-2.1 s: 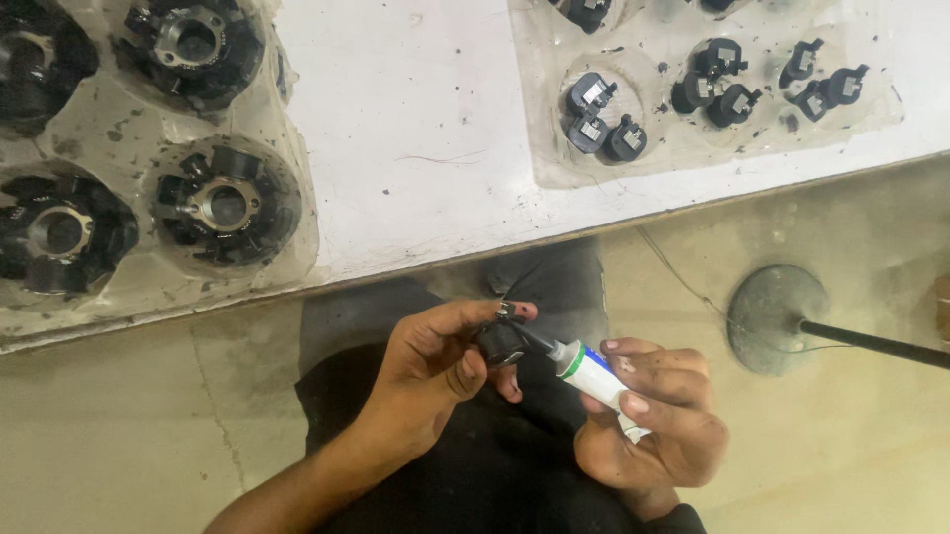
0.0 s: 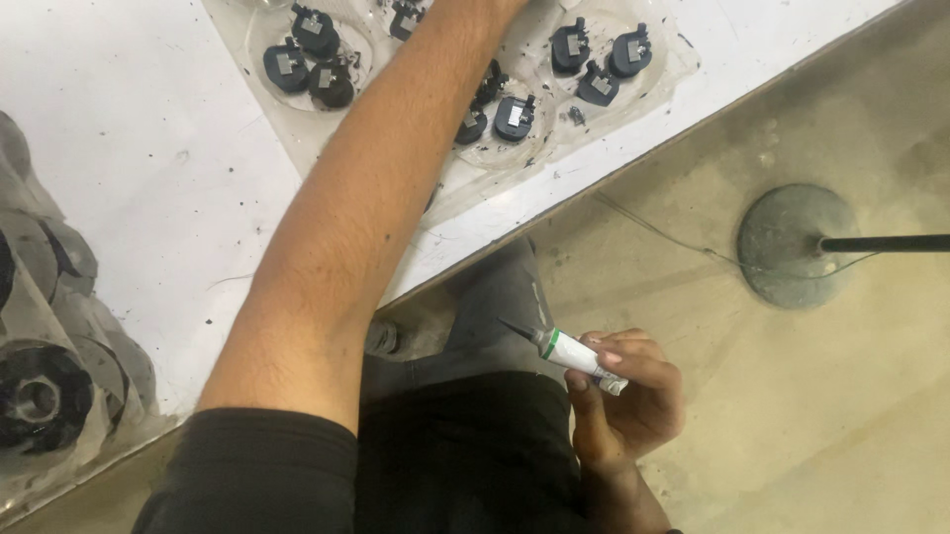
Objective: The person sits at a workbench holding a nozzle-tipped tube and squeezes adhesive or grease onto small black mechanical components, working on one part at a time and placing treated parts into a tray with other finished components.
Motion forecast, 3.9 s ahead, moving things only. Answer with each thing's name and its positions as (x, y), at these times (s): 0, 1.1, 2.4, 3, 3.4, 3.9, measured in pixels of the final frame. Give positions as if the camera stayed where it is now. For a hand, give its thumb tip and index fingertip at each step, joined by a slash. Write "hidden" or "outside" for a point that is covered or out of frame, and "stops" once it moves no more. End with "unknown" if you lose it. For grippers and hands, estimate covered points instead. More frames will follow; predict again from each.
white adhesive tube with nozzle: (576, 356) (476, 440) (426, 496) (458, 473) (435, 473) (439, 470)
small black coil component: hidden (296, 421) (299, 446) (321, 446) (334, 454) (329, 456)
left hand: (498, 39)/(473, 20) (314, 429)/(274, 393) (323, 469)/(284, 405) (326, 481)/(328, 405) (321, 488)/(344, 414) (302, 489)/(353, 409)
right hand: (577, 368)/(610, 359) (474, 460)/(521, 450) outside/(460, 513) (452, 484)/(508, 483) (425, 477)/(474, 485) (432, 470)/(475, 478)

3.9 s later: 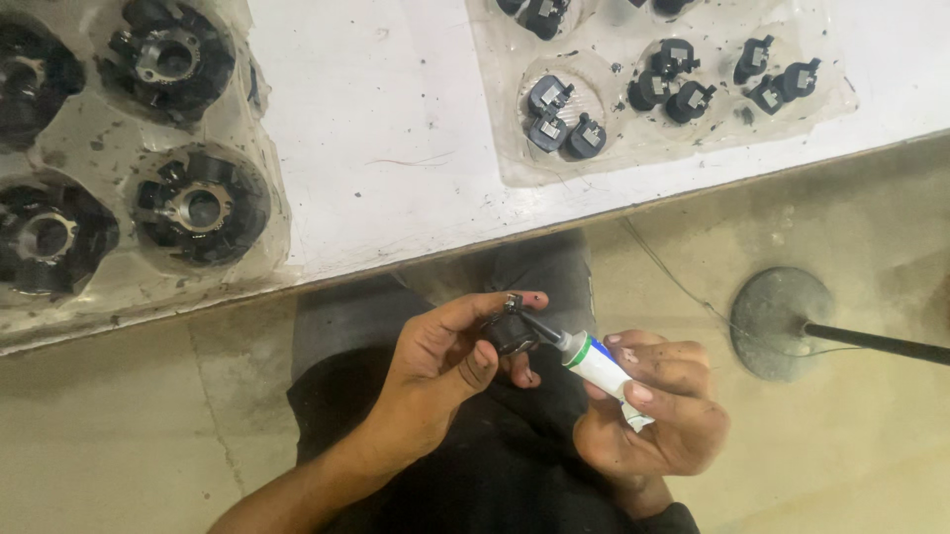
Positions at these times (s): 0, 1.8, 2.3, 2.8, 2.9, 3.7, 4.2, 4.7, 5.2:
white adhesive tube with nozzle: (601, 371) (663, 298) (657, 285) (669, 299) (660, 300) (561, 385) (544, 386) (554, 390) (557, 393)
small black coil component: hidden hidden hidden hidden (613, 4) (437, 324) (445, 331) (455, 330) (453, 327)
right hand: (591, 370)/(643, 382) (657, 306)/(689, 303) (654, 295)/(682, 288) (659, 314)/(695, 305) (650, 315)/(688, 305) (552, 388)/(601, 391) (538, 386)/(579, 397) (547, 383)/(586, 401) (551, 389)/(589, 404)

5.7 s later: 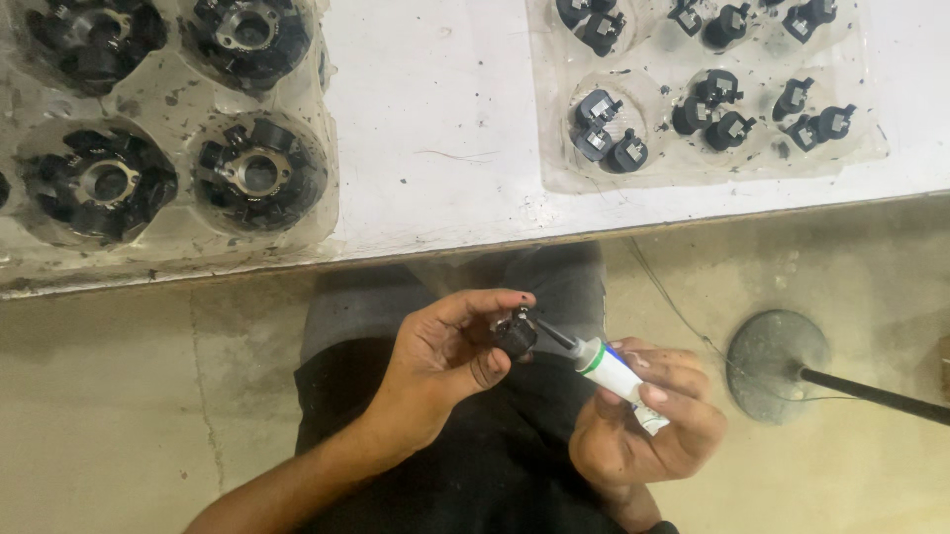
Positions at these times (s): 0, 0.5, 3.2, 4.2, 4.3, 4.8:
white adhesive tube with nozzle: (616, 377) (601, 381) (649, 302) (558, 357) (564, 360) (564, 377)
small black coil component: hidden hidden outside (460, 287) (460, 289) (475, 306)
left hand: (512, 358)/(521, 302) (509, 360)/(524, 309) outside (466, 312)/(467, 248) (466, 314)/(468, 253) (478, 335)/(484, 271)
right hand: (607, 382)/(653, 389) (590, 372)/(635, 393) (646, 314)/(678, 309) (547, 361)/(593, 368) (550, 364)/(595, 371) (560, 374)/(598, 390)

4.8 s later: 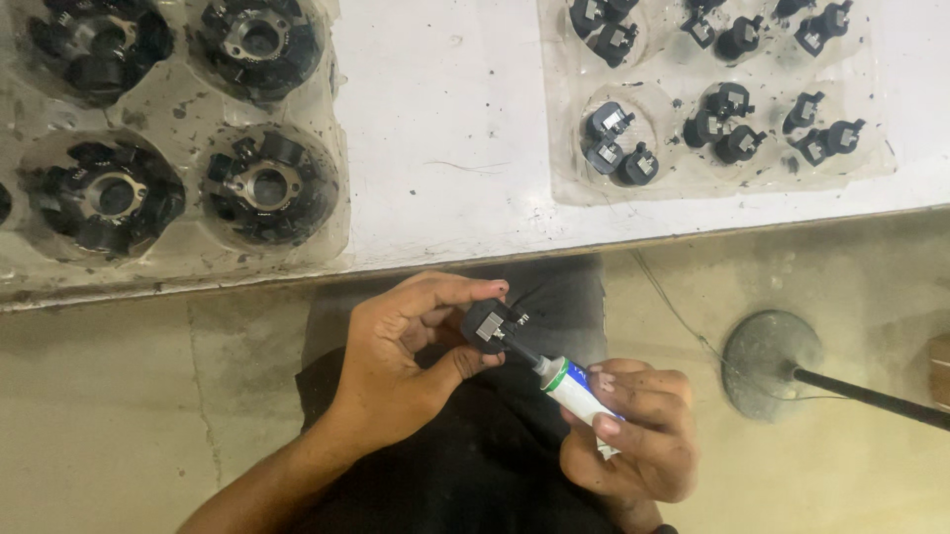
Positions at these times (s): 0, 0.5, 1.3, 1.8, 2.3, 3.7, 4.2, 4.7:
white adhesive tube with nozzle: (576, 396) (583, 394) (635, 388) (606, 383) (607, 371) (664, 314) (641, 296) (546, 232)
small black coil component: (488, 325) (496, 322) (525, 326) (525, 336) (520, 331) hidden hidden hidden
left hand: (490, 354)/(498, 291) (502, 354)/(505, 289) (523, 355)/(533, 296) (516, 362)/(531, 308) (509, 345)/(542, 306) unknown
right hand: (571, 392)/(611, 411) (571, 401)/(613, 413) (625, 386)/(672, 402) (597, 377)/(641, 399) (604, 375)/(650, 390) (659, 324)/(692, 322) (638, 301)/(670, 303) (549, 241)/(582, 229)

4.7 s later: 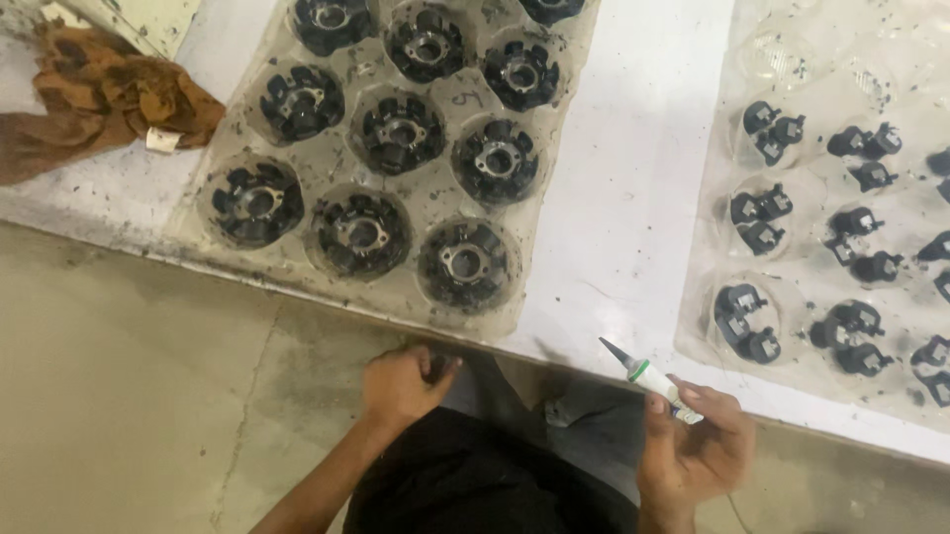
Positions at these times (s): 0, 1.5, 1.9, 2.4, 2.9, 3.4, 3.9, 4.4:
white adhesive tube with nozzle: (659, 387) (656, 314) (648, 306) (643, 305) (641, 302) (649, 302) (642, 383) (560, 427)
round black stator with metal hub: (330, 18) (330, 18) (330, 18) (330, 18) (330, 18) (339, 11) (283, 295) (356, 359)
left hand: (455, 365)/(424, 375) (343, 450)/(342, 422) outside outside outside (375, 25)/(338, 5) (322, 370)/(262, 247) (360, 365)/(415, 307)
right hand: (658, 396)/(696, 399) (659, 325)/(687, 326) (646, 316)/(676, 318) (642, 314)/(670, 314) (640, 309)/(666, 309) (644, 309)/(675, 311) (629, 392)/(670, 395) (557, 425)/(594, 447)

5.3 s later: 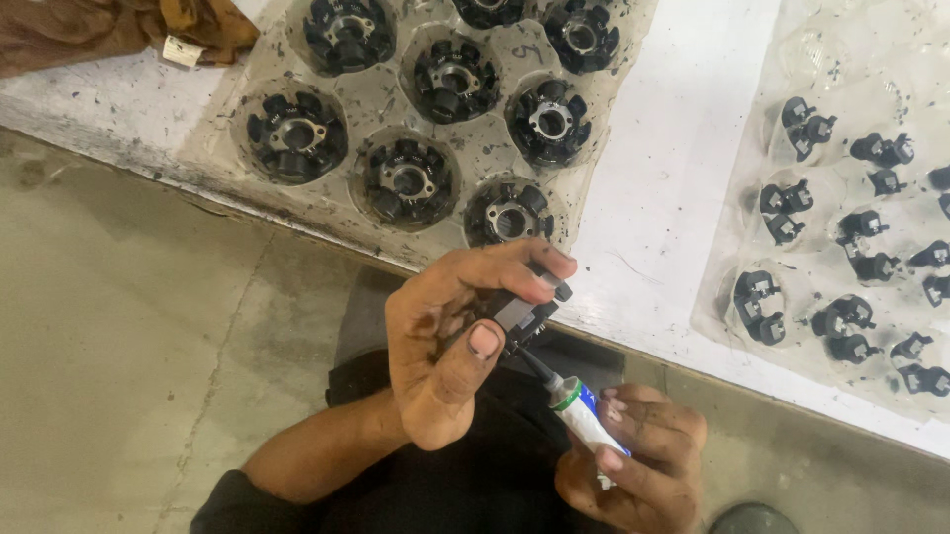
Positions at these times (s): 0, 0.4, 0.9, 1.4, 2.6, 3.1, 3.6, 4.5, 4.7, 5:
white adhesive tube with nozzle: (586, 421) (595, 412) (613, 410) (608, 406) (620, 293) (620, 296) (670, 346) (583, 477) (580, 479) (574, 471)
round black stator with metal hub: (509, 220) (509, 220) (509, 220) (509, 220) (509, 220) (509, 220) (509, 220) (500, 375) (505, 374) (509, 372)
left hand: (490, 330)/(529, 295) (452, 300)/(506, 273) (442, 266)/(505, 248) (442, 264)/(502, 253) unknown
right hand: (572, 429)/(610, 449) (584, 419)/(625, 428) (612, 411)/(654, 434) (605, 405)/(647, 430) (619, 304)/(646, 311) (619, 305)/(646, 312) (675, 362)/(692, 352) (574, 481)/(623, 502) (555, 484)/(620, 508) (569, 467)/(613, 499)

